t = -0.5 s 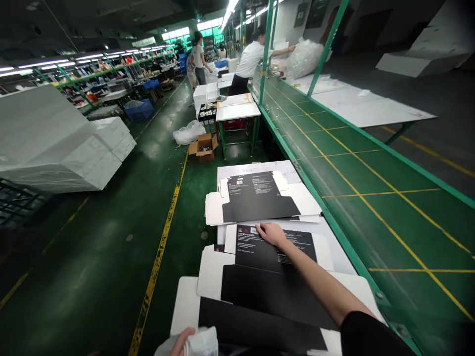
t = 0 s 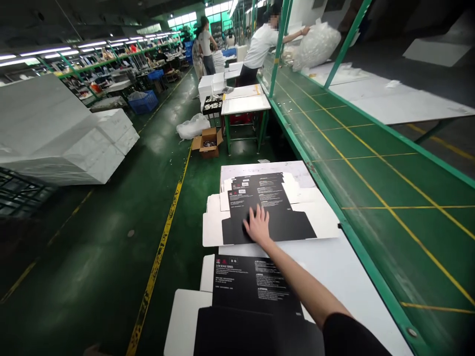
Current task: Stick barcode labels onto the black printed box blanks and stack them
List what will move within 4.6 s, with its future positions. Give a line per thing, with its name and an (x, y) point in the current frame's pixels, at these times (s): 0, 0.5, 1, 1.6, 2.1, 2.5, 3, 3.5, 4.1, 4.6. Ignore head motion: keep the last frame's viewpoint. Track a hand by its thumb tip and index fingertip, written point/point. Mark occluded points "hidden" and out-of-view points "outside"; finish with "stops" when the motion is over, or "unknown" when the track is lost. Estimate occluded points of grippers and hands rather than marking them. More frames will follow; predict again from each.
black printed box blank: (263, 211) (268, 205) (265, 201) stops
small white barcode label: hidden hidden hidden hidden hidden hidden hidden outside (236, 265) (236, 261)
right hand: (248, 216)/(253, 205) (245, 216)/(252, 208) outside outside outside outside outside outside (236, 263)/(241, 265) (234, 259)/(239, 261)

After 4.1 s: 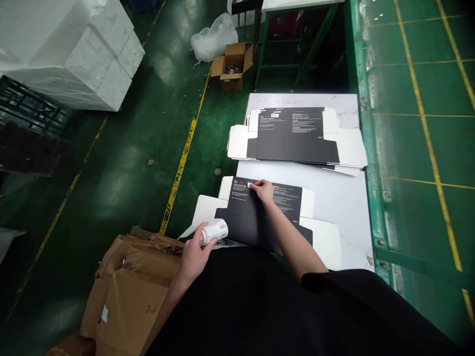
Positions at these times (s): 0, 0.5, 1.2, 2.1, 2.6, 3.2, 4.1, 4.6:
black printed box blank: (263, 216) (263, 216) (263, 216) (263, 216) (263, 216) (263, 215) (276, 187) (290, 141)
small white barcode label: (251, 185) (250, 182) (249, 182) (250, 182) (251, 182) (255, 169) (262, 151) (278, 109)
right hand: (251, 184)/(255, 185) (249, 182)/(254, 183) (249, 181)/(253, 183) (251, 181)/(259, 177) (249, 171)/(251, 174) (242, 172)/(240, 179) (268, 157)/(271, 149) (262, 164)/(269, 156)

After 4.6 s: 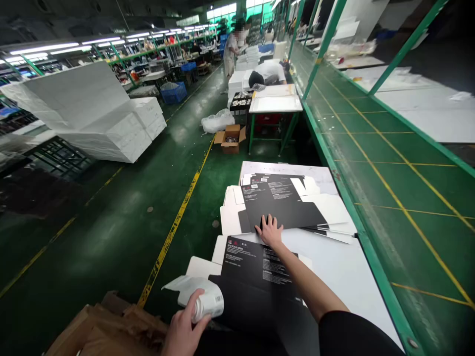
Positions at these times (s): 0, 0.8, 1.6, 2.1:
roll of white barcode labels: (208, 304) (212, 293) (220, 311) (221, 308)
left hand: (202, 313)/(203, 291) (210, 303)/(204, 280) (218, 322)/(212, 295) (220, 321)/(211, 279)
right hand: (256, 224)/(262, 216) (225, 293)/(218, 274) (233, 320)/(227, 297) (229, 313)/(222, 297)

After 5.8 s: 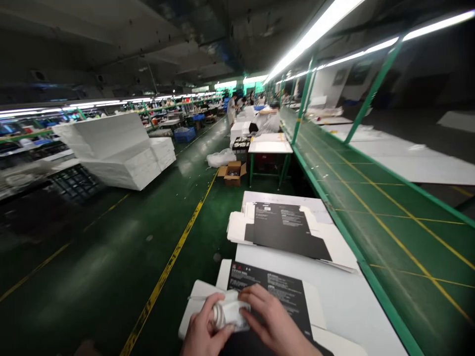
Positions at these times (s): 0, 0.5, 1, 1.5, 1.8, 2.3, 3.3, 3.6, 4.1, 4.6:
roll of white barcode labels: (230, 313) (224, 305) (226, 309) (229, 305) (230, 304) (230, 306) (216, 301) (210, 304) (202, 307) (202, 306)
small white barcode label: hidden hidden hidden hidden hidden (242, 299) (246, 294) (258, 281) (249, 269) (248, 269)
right hand: (243, 308)/(234, 305) (238, 301)/(228, 292) (241, 305)/(231, 299) (244, 301)/(241, 288) (245, 301)/(243, 289) (244, 298)/(244, 289) (255, 300)/(254, 299) (256, 277)/(261, 283) (247, 268)/(252, 271) (247, 268)/(251, 271)

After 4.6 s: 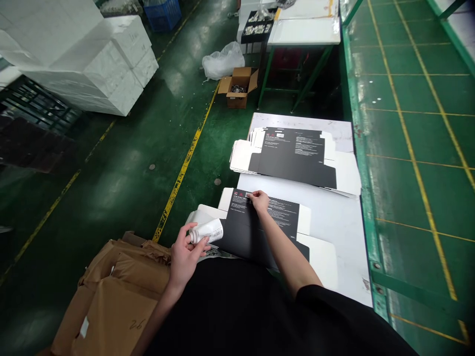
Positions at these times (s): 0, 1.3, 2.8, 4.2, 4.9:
roll of white barcode labels: (206, 232) (208, 231) (211, 235) (219, 243) (228, 234)
black printed box blank: (262, 228) (262, 228) (266, 230) (292, 159) (296, 160)
small white barcode label: (249, 195) (249, 195) (259, 193) (278, 136) (284, 136)
left hand: (209, 235)/(197, 225) (211, 235)/(199, 224) (213, 240)/(200, 227) (222, 246)/(208, 233) (223, 233)/(211, 217)
right hand: (248, 194)/(252, 196) (250, 195)/(252, 196) (275, 181)/(274, 186) (269, 174)/(280, 166) (228, 250)/(226, 220)

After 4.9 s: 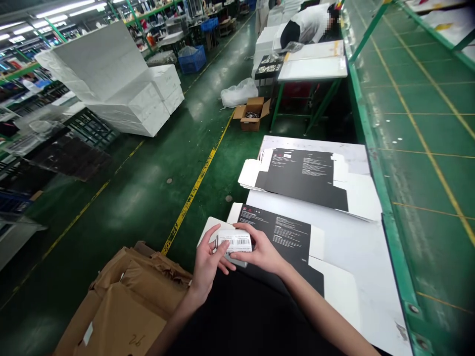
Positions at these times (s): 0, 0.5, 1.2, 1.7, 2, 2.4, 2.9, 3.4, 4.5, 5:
roll of white barcode labels: (233, 242) (242, 243) (238, 251) (236, 251) (234, 250) (230, 246) (214, 242) (214, 247) stops
small white barcode label: hidden hidden hidden hidden hidden (236, 246) (257, 216) (258, 212) stops
left hand: (228, 239)/(219, 225) (243, 256)/(234, 233) (238, 262)/(237, 241) (238, 259)/(238, 239) (237, 257)/(237, 239) (235, 252)/(234, 236) (214, 250)/(212, 236) (213, 255)/(211, 241) stops
right hand: (232, 256)/(232, 229) (241, 254)/(240, 237) (245, 253)/(237, 244) (245, 251)/(238, 245) (245, 247)/(237, 244) (243, 244)/(240, 245) (256, 214)/(262, 219) (257, 211)/(262, 213) stops

